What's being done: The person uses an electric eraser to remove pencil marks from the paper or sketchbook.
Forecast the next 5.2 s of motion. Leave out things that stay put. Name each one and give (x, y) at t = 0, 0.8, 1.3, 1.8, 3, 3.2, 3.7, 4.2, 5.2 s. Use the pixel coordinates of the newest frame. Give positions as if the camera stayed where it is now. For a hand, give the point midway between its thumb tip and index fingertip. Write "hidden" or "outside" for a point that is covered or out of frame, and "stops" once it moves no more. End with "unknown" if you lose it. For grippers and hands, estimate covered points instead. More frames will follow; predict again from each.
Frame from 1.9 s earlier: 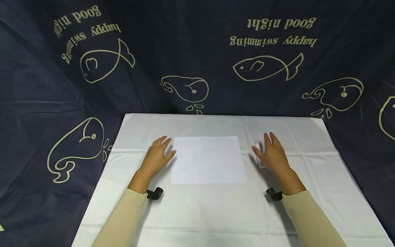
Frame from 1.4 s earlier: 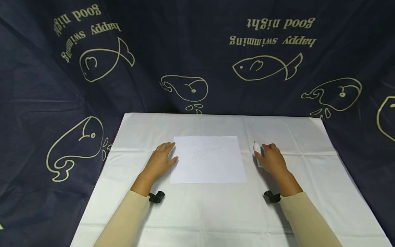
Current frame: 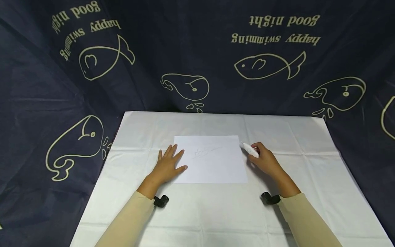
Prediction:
white electric eraser: (251, 150) (242, 151) (236, 152) (235, 152) (234, 151) stops
right hand: (255, 152) (243, 152) (238, 152) (237, 152) stops

